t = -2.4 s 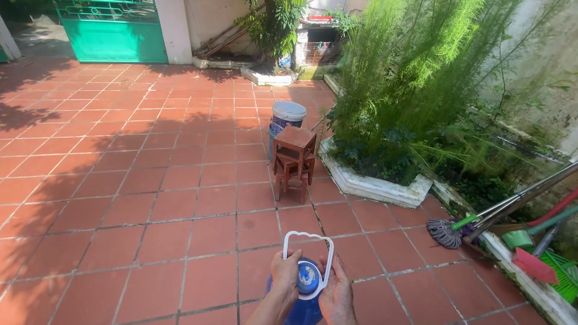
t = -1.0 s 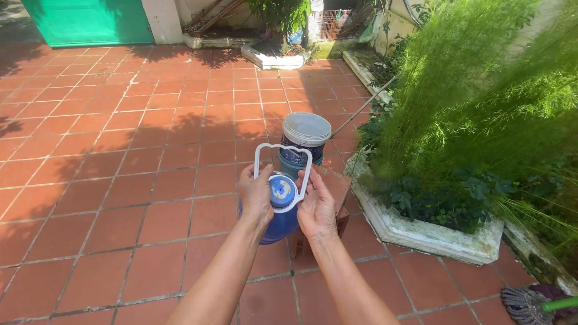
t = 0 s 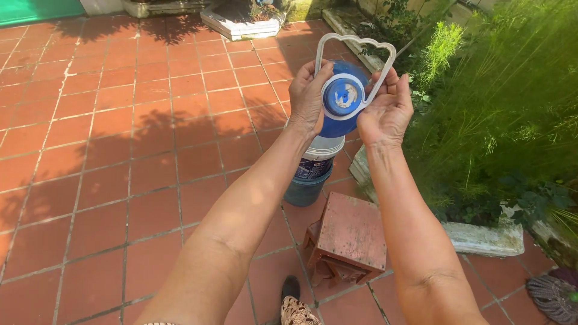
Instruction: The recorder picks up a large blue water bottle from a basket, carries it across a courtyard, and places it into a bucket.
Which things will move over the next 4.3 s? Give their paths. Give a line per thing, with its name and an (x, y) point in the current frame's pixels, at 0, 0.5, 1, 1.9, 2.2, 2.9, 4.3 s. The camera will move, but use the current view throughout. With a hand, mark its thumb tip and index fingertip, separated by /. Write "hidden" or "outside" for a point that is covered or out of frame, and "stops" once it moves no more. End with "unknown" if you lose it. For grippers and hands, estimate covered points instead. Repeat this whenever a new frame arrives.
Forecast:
large blue water bottle with white handle: (340, 107) (333, 96) (324, 109) (316, 119) (326, 110) (326, 110) hidden
left hand: (328, 65)/(326, 63) (322, 77)/(321, 79) (323, 103)/(321, 108) (317, 125)/(310, 130) (324, 136)/(320, 139) (340, 140)/(341, 147) outside
right hand: (408, 75)/(390, 72) (377, 88)/(365, 86) (362, 116)/(351, 116) (332, 125)/(338, 132) (328, 128)/(337, 137) (364, 152)/(358, 156) outside

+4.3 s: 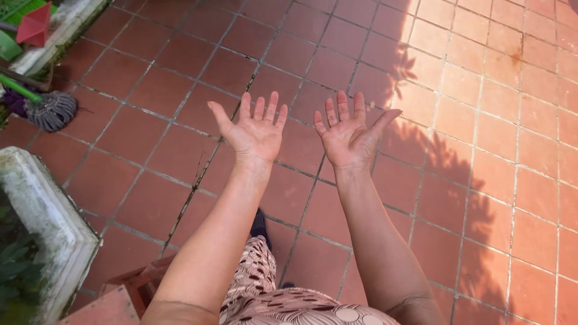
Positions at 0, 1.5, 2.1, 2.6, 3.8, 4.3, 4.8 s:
left hand: (208, 102)/(246, 93) outside outside outside outside outside outside
right hand: (399, 108)/(358, 91) outside outside outside outside outside outside

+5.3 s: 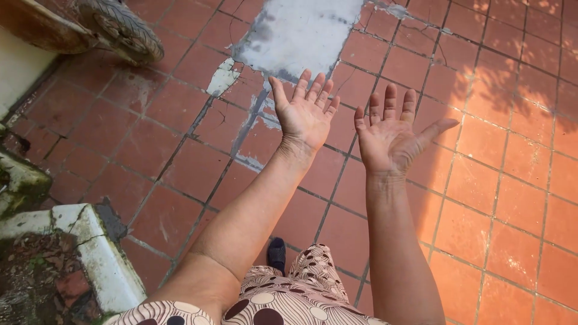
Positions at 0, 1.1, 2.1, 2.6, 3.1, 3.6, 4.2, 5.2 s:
left hand: (271, 76)/(310, 67) outside outside outside outside outside outside outside
right hand: (461, 115)/(411, 88) outside outside outside outside outside outside outside

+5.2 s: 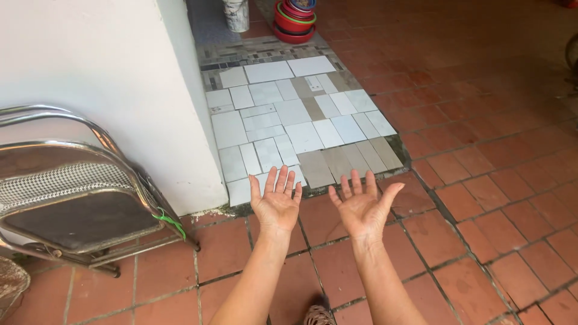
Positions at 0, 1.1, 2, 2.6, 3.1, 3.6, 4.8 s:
left hand: (250, 176)/(275, 167) (272, 64)/(287, 66) (266, 20)/(279, 23) outside/(283, 3) outside outside outside
right hand: (405, 186)/(368, 174) (360, 65)/(337, 73) (333, 22)/(317, 36) outside/(317, 11) outside outside outside

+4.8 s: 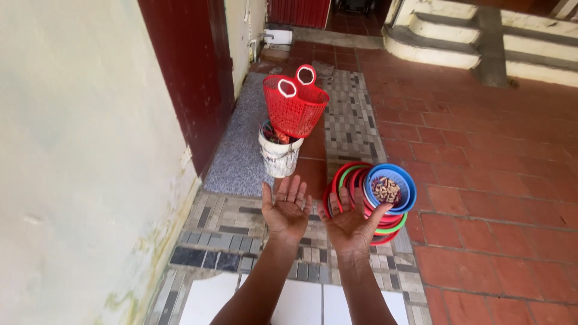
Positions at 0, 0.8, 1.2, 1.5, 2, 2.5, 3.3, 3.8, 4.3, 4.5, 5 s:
clear rectangular plastic container: hidden hidden hidden hidden hidden (311, 109) (306, 128) (304, 114) (303, 96) (309, 77) (286, 69)
left hand: (263, 184)/(288, 177) (243, 137)/(265, 135) (258, 123)/(276, 123) (278, 108)/(293, 110) (282, 94)/(295, 99) (283, 96)/(296, 102) (296, 116)/(302, 125) (298, 119)/(301, 128) (300, 114)/(304, 118) (289, 85)/(295, 94) (279, 74)/(264, 83)
right hand: (392, 205)/(357, 185) (337, 135)/(315, 136) (342, 123)/(321, 127) (353, 109)/(336, 116) (343, 95)/(337, 101) (323, 99)/(323, 103) (311, 138)/(300, 130) (305, 111)/(307, 112) (310, 95)/(311, 96) (311, 81)/(313, 80) (306, 63)/(310, 67)

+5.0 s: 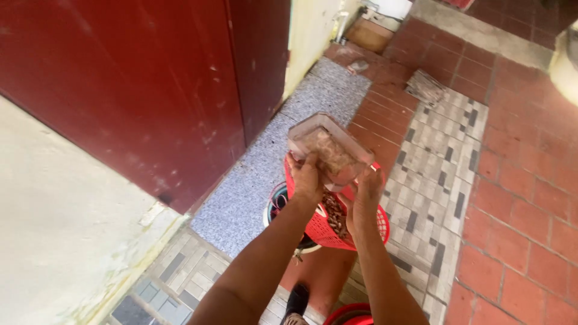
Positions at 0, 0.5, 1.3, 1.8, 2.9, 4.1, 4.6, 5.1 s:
clear rectangular plastic container: (330, 152) (292, 148) (236, 156) (182, 175) outside outside hidden hidden
left hand: (316, 155)/(291, 150) (237, 127)/(253, 125) (183, 146)/(206, 140) (122, 187)/(148, 172) outside unknown
right hand: (366, 172)/(376, 165) (325, 151)/(324, 139) (281, 137)/(265, 126) (221, 145)/(207, 139) outside outside unknown

